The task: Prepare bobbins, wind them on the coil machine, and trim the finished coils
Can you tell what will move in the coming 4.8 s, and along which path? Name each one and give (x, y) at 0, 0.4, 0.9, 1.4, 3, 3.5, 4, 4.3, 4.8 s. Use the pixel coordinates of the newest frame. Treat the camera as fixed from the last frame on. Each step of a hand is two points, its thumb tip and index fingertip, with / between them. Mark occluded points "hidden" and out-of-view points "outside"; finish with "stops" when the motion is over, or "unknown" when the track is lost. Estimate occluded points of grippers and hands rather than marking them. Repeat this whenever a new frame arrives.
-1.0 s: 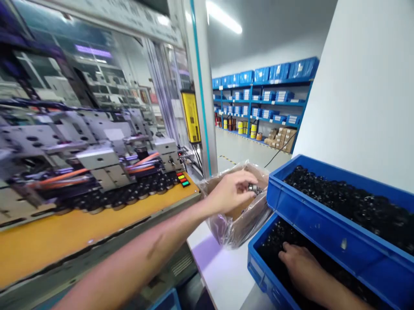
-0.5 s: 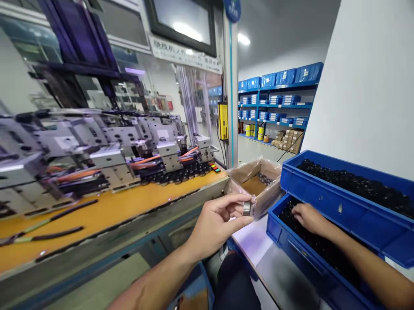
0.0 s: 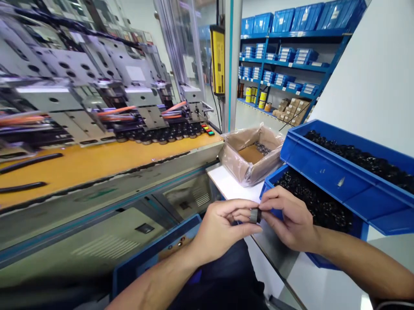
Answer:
metal stator ring: (254, 215) (249, 210) (247, 212) (248, 212) (248, 218) (231, 208) (224, 200) (240, 207) (247, 211)
black plastic bobbin cap: (259, 215) (253, 209) (252, 212) (252, 213) (247, 215) (229, 206) (220, 201) (237, 208) (243, 211)
left hand: (262, 233)/(261, 208) (256, 224)/(255, 201) (255, 227)/(252, 202) (255, 228)/(254, 201) (251, 224)/(251, 211) (237, 221)/(228, 213) (232, 211)/(229, 194) (247, 218)/(246, 199) (252, 222)/(252, 201)
right hand: (265, 217)/(260, 214) (261, 215)/(253, 206) (256, 216)/(251, 207) (257, 218)/(252, 207) (264, 212)/(257, 200) unknown

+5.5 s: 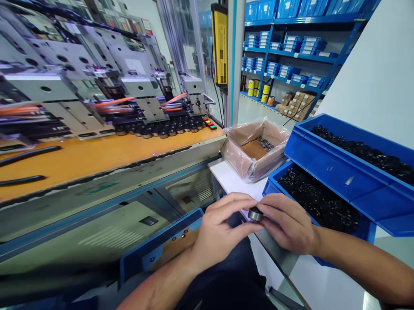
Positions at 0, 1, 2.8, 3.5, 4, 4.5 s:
metal stator ring: hidden hidden hidden hidden (257, 138) (237, 198)
left hand: (262, 228)/(260, 205) (257, 220)/(261, 207) unknown

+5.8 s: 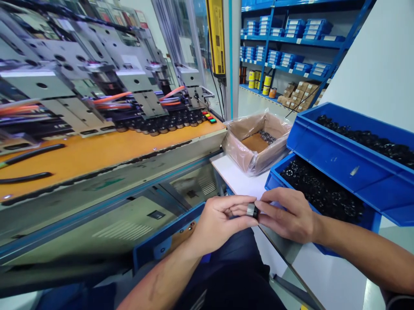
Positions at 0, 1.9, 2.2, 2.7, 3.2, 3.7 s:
metal stator ring: (250, 209) (227, 195) (243, 208) (248, 207) (247, 213) (252, 216)
black plastic bobbin cap: (256, 211) (223, 195) (239, 208) (244, 207) (243, 213) hidden
left hand: (258, 225)/(257, 201) (238, 210)/(233, 187) (252, 224)/(249, 197) (258, 225)/(254, 199) (260, 233)/(256, 204) (259, 225)/(258, 208)

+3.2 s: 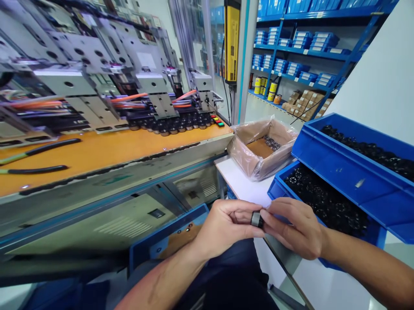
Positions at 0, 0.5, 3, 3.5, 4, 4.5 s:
metal stator ring: hidden hidden hidden hidden (275, 142) (240, 192)
right hand: (267, 226)/(263, 217) (272, 225)/(262, 218) (319, 192)/(303, 193) unknown

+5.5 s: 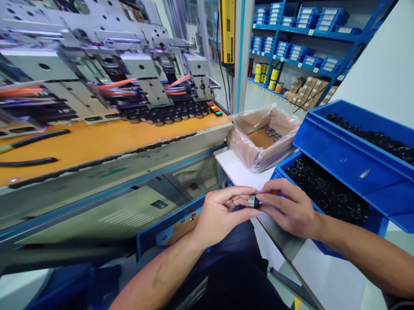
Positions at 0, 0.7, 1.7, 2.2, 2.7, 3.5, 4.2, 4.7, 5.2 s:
metal stator ring: (252, 201) (253, 206) (237, 193) (218, 186) (223, 190) (259, 204) (262, 213) (269, 215) (271, 209)
black plastic bobbin cap: (257, 201) (257, 207) (235, 189) (213, 187) (218, 190) (255, 203) (258, 213) hidden hidden
black plastic bobbin cap: hidden hidden hidden hidden hidden (266, 203) (268, 215) (270, 209) (271, 202)
left hand: (259, 216)/(257, 192) (260, 223)/(257, 196) (240, 201)/(236, 194) (230, 200)/(222, 179) (231, 200)/(228, 180) (268, 220)/(267, 196) (273, 234)/(270, 203) (273, 227)/(277, 210) (265, 210)/(272, 191)
right hand: (263, 204)/(258, 198) (262, 209)/(257, 202) (354, 131)/(358, 126) unknown

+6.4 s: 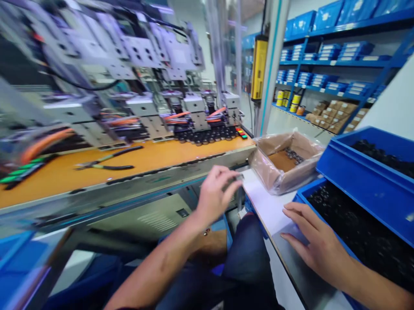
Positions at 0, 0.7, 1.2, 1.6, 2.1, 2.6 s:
left hand: (238, 180)/(236, 175) (174, 186)/(176, 178) unknown

